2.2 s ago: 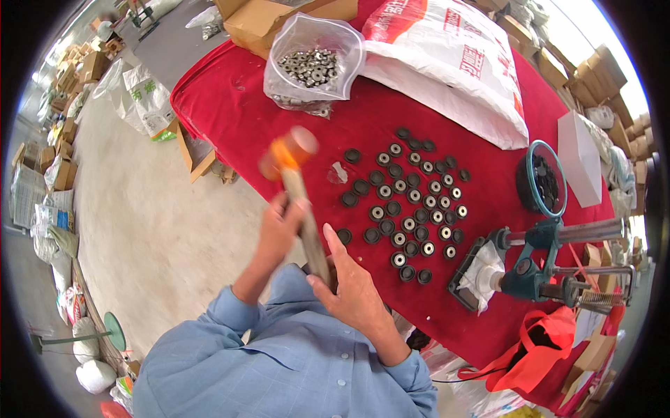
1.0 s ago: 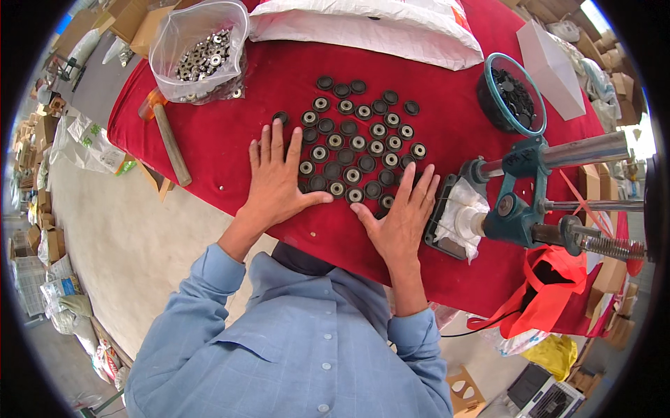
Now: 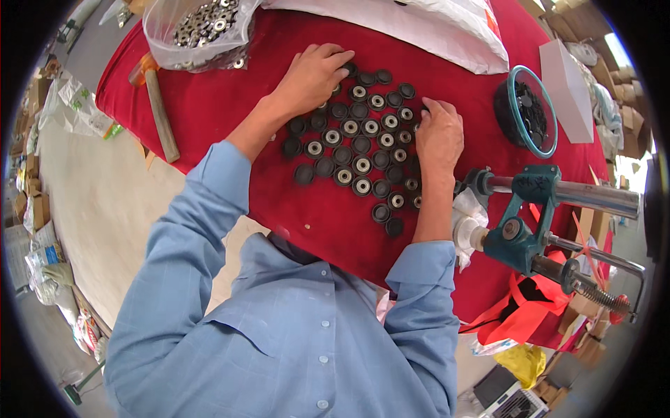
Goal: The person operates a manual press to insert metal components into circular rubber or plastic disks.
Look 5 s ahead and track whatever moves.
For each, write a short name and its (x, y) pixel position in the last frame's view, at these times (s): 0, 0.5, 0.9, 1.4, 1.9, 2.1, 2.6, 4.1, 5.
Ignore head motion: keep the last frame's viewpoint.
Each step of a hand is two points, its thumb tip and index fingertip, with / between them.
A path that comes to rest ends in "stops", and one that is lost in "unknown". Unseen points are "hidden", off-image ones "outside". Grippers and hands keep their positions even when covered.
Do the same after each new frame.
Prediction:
black round plastic cap: (304, 175) (304, 175) (311, 167) (340, 173) (341, 171) (341, 171) (342, 181) (344, 187) (344, 187)
black round plastic cap: hidden (414, 189) (397, 197) (398, 203) stops
black round plastic cap: (394, 227) (394, 227) (393, 226) (392, 225) (392, 224) (391, 224) (345, 224) (347, 215) (366, 187)
black round plastic cap: (381, 213) (381, 213) (381, 213) (381, 213) (381, 213) (381, 213) (381, 213) (419, 202) (416, 203)
left hand: (344, 73)/(351, 55) (337, 86)/(339, 70) (307, 176)/(309, 160) (334, 184)/(341, 173) (335, 185)/(349, 175) (332, 189)/(346, 179) (326, 201)/(344, 186) (345, 221)/(350, 205) (347, 207)/(363, 194)
right hand: (421, 113)/(424, 97) (415, 192)/(420, 179) (401, 205)/(401, 191) (396, 225)/(398, 201) (396, 229)/(408, 206) (389, 233)/(409, 213) (374, 234)/(389, 216) (412, 223)/(417, 204) (428, 192)/(441, 172)

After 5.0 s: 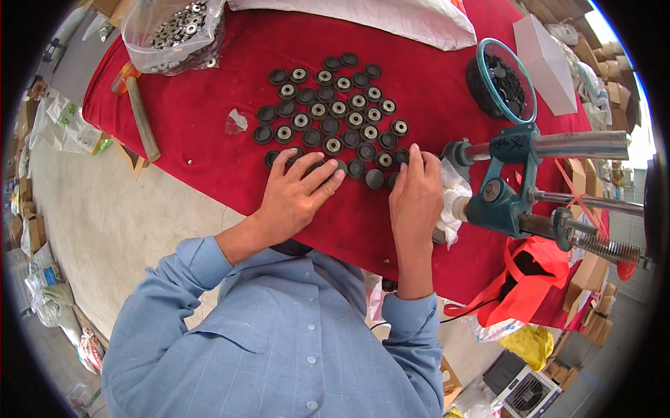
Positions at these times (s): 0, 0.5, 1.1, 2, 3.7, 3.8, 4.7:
black round plastic cap: (402, 158) (400, 159) (383, 160) (385, 163) hidden hidden hidden
black round plastic cap: (272, 159) (272, 159) (269, 160) (327, 143) (338, 145) (337, 145) (332, 149)
black round plastic cap: (387, 140) (387, 140) (387, 140) (387, 140) (386, 132) (384, 131) (374, 133)
left hand: (324, 191)/(338, 175) (328, 198)/(342, 175) (278, 174)/(280, 154) (330, 156)/(329, 130) (328, 178)/(337, 155) (328, 178)/(337, 155) (273, 145)/(270, 128)
right hand: (405, 168)/(416, 147) (401, 160)/(408, 149) (386, 185)/(385, 163) (384, 191)/(385, 167) (388, 139)/(390, 126) (385, 138)/(387, 125) (374, 162)/(375, 138)

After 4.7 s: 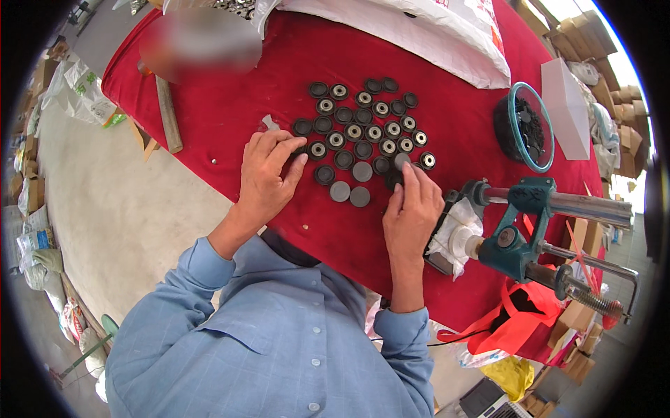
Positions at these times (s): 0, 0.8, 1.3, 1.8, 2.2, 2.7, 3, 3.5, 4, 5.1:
black round plastic cap: (298, 152) (306, 152) (317, 149) (320, 151) (319, 151) stops
black round plastic cap: (301, 127) (301, 127) (301, 127) (301, 127) (301, 127) (284, 148) (276, 150) (335, 138) stops
black round plastic cap: hidden (390, 186) (416, 173) (436, 159) (429, 159) stops
left hand: (302, 158)/(302, 140) (315, 162)/(312, 144) (314, 164)/(322, 151) (303, 172)/(322, 156) (305, 173)/(321, 156) (293, 156)/(291, 138) (289, 157)/(282, 139) (333, 143)/(337, 132) (333, 157)/(338, 143) (334, 154)/(335, 142)
right hand: (397, 188)/(402, 166) (387, 189)/(397, 178) (417, 182)/(425, 170) (441, 166)/(443, 154) (430, 176)/(431, 159) (428, 178)/(438, 166) (411, 177)/(426, 177) (409, 174)/(424, 172) (408, 176)/(424, 169) (394, 150)/(396, 139)

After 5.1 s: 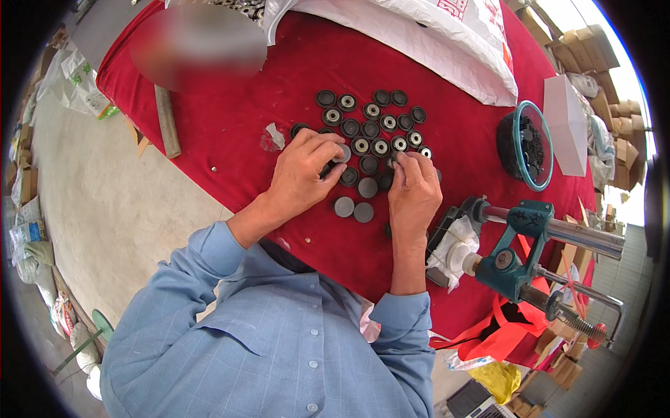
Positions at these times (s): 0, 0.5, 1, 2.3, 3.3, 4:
black round plastic cap: (341, 153) (332, 141) (353, 178) (370, 258) (364, 236) (365, 233)
left hand: (339, 166)/(341, 155) (336, 154)/(333, 129) (346, 190)/(356, 161) (360, 274)/(367, 251) (345, 186)/(351, 166) (355, 147)/(362, 133)
right hand: (399, 165)/(402, 154) (393, 193)/(394, 166) (350, 189)/(360, 167) (366, 259)/(384, 240) (371, 236)/(378, 221) (378, 192)/(389, 181)

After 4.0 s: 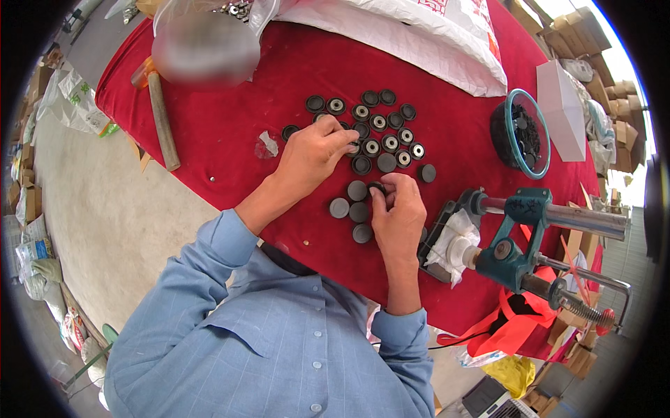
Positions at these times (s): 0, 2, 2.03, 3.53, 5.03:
black round plastic cap: (291, 133) (291, 133) (291, 133) (306, 113) (326, 121)
black round plastic cap: hidden hidden hidden (395, 121) (418, 136)
left hand: (346, 149)/(353, 135) (337, 178)/(352, 156) (339, 177)/(353, 156) (312, 117)/(313, 104) (313, 142)/(328, 121)
right hand: (373, 191)/(383, 180) (375, 172)/(377, 159) (373, 172)/(376, 159) (374, 167)/(372, 151) (414, 139)/(420, 126)

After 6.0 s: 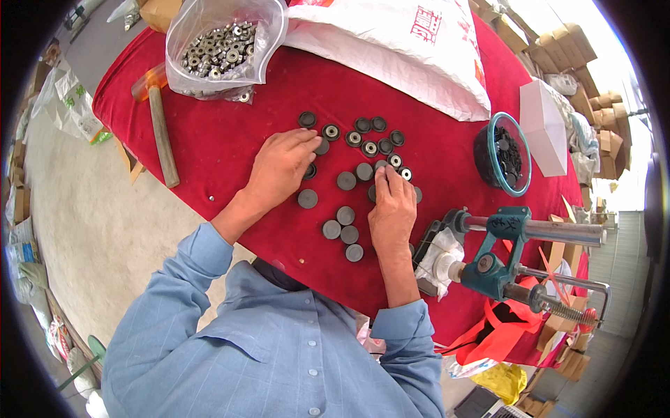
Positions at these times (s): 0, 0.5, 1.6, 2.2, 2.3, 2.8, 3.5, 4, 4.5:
black round plastic cap: (307, 120) (307, 120) (307, 120) (307, 120) (307, 120) (307, 120) (307, 120) (305, 126) (353, 135)
black round plastic cap: (309, 170) (309, 170) (284, 168) (315, 138) (330, 132) (331, 134) (331, 137) (329, 139) hidden
black round plastic cap: (384, 146) (384, 146) (384, 146) (384, 146) (384, 146) (384, 146) (384, 146) (385, 149) (410, 154)
left hand: (307, 153)/(317, 136) (323, 147)/(322, 135) (289, 174)/(289, 157) (315, 142)/(320, 131) (329, 132)/(334, 122) (330, 154)/(334, 134) (323, 156)/(333, 136) (306, 127)/(309, 111) (353, 140)/(360, 132)
right hand: (381, 191)/(382, 169) (375, 188)/(381, 168) (307, 179)/(318, 168) (321, 207)/(328, 198) (325, 209)/(333, 201) (418, 181)/(422, 175) (403, 197)/(405, 181) (385, 154)/(390, 138) (410, 155)/(415, 148)

